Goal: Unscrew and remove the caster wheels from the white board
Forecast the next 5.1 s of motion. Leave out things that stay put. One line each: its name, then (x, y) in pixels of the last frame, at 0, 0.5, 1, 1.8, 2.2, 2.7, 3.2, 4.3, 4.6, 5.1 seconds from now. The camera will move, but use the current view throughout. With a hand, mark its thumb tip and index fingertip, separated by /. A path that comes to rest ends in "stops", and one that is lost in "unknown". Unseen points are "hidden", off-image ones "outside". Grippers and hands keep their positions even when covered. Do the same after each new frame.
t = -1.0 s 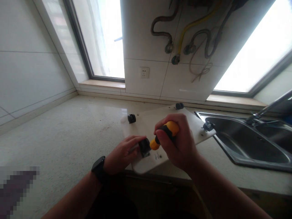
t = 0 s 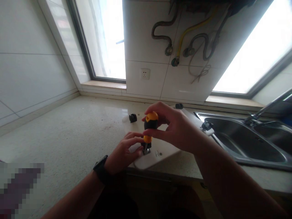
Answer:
left hand: (142, 149)/(148, 143) (146, 147)/(151, 144) (149, 146)/(149, 146) (149, 146)/(144, 146) (149, 148)/(149, 142) (149, 146)/(148, 147) (151, 147)/(144, 145) (130, 148)/(130, 159) stops
right hand: (143, 135)/(145, 117) (141, 129)/(147, 117) (143, 132)/(142, 116) (147, 134)/(138, 113) (144, 131)/(142, 113) (144, 131)/(141, 114) (144, 131)/(145, 113) (144, 133)/(145, 113) (145, 130)/(144, 114) (152, 129)/(142, 109)

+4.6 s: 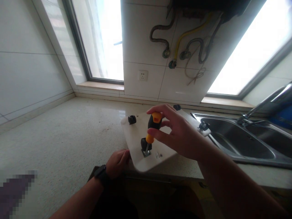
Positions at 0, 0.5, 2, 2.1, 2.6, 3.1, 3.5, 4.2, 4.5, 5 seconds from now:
left hand: (130, 150)/(131, 161) (130, 150)/(131, 162) (130, 151)/(130, 162) (130, 150)/(131, 162) (129, 150)/(130, 162) (129, 150)/(130, 161) (129, 151)/(130, 162) (129, 151)/(130, 162) (128, 150)/(128, 161) (140, 157)/(141, 155)
right hand: (148, 132)/(147, 116) (154, 131)/(144, 111) (152, 135)/(141, 114) (149, 136)/(142, 117) (148, 135)/(143, 114) (148, 136)/(142, 114) (150, 136)/(145, 111) (151, 139)/(146, 116) (148, 136)/(148, 113) (156, 136)/(153, 110)

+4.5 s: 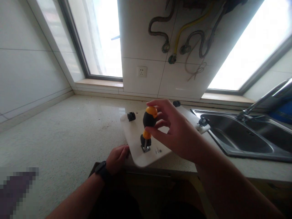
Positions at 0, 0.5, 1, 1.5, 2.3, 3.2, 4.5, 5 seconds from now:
orange and black screwdriver: (149, 124) (154, 123) (166, 118) (186, 122) (185, 127) (171, 126) (164, 125) (165, 124)
small dark screw: hidden (144, 151) (137, 145) (94, 125) hidden (93, 127) stops
left hand: (128, 146)/(128, 157) (139, 153)/(140, 151) (134, 144)/(134, 144) (94, 126)/(95, 125) (108, 125)/(110, 123) (129, 146)/(134, 143) unknown
right hand: (147, 131)/(146, 109) (155, 131)/(151, 105) (168, 121)/(175, 95) (190, 123)/(201, 105) (188, 127)/(202, 110) (171, 129)/(180, 109) (157, 132)/(164, 115) (159, 127)/(164, 114)

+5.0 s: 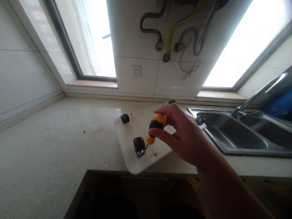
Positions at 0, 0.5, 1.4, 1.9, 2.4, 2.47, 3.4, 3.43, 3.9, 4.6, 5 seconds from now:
orange and black screwdriver: (155, 130) (155, 130) (150, 129) (148, 130) (149, 131) (149, 129) (147, 129) (147, 130) (147, 128) stops
right hand: (148, 133)/(155, 117) (149, 132)/(153, 116) (140, 129)/(151, 118) (142, 131)/(144, 117) (139, 133)/(141, 116) (142, 131)/(143, 113) (140, 132)/(141, 114) (139, 133)/(141, 114) (148, 131)/(143, 112) (145, 132)/(140, 112) (147, 129)/(144, 108)

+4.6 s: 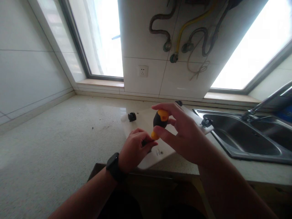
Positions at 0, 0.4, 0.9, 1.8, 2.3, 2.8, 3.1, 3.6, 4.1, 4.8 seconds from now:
left hand: (156, 143)/(151, 145) (157, 144)/(152, 142) (156, 144)/(155, 143) (157, 146)/(151, 143) (159, 146)/(151, 147) (160, 146)/(152, 143) (157, 144)/(154, 141) (155, 142)/(155, 146) (157, 143)/(154, 143) (155, 142)/(160, 143)
right hand: (156, 129)/(152, 110) (158, 127)/(155, 106) (155, 127)/(153, 107) (163, 130)/(157, 109) (160, 128)/(155, 111) (159, 128)/(156, 112) (159, 125)/(156, 107) (160, 125)/(156, 107) (160, 126)/(154, 108) (162, 125)/(156, 107)

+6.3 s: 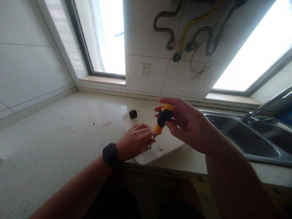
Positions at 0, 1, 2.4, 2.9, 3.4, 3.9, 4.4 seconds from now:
orange and black screwdriver: (162, 120) (160, 119) (161, 118) (179, 114) (186, 129) (191, 137) (191, 139)
small dark screw: hidden hidden hidden (151, 146) (142, 147) (94, 123) hidden
left hand: (155, 141)/(155, 140) (159, 141)/(150, 140) (165, 142)/(151, 138) (157, 150)/(153, 139) (138, 147)/(141, 144) (93, 126)/(96, 123) (94, 127)/(98, 125)
right hand: (165, 125)/(159, 103) (157, 123)/(156, 96) (161, 122)/(159, 96) (183, 114)/(191, 88) (195, 126)/(208, 111) (199, 135)/(210, 122) (199, 137)/(209, 125)

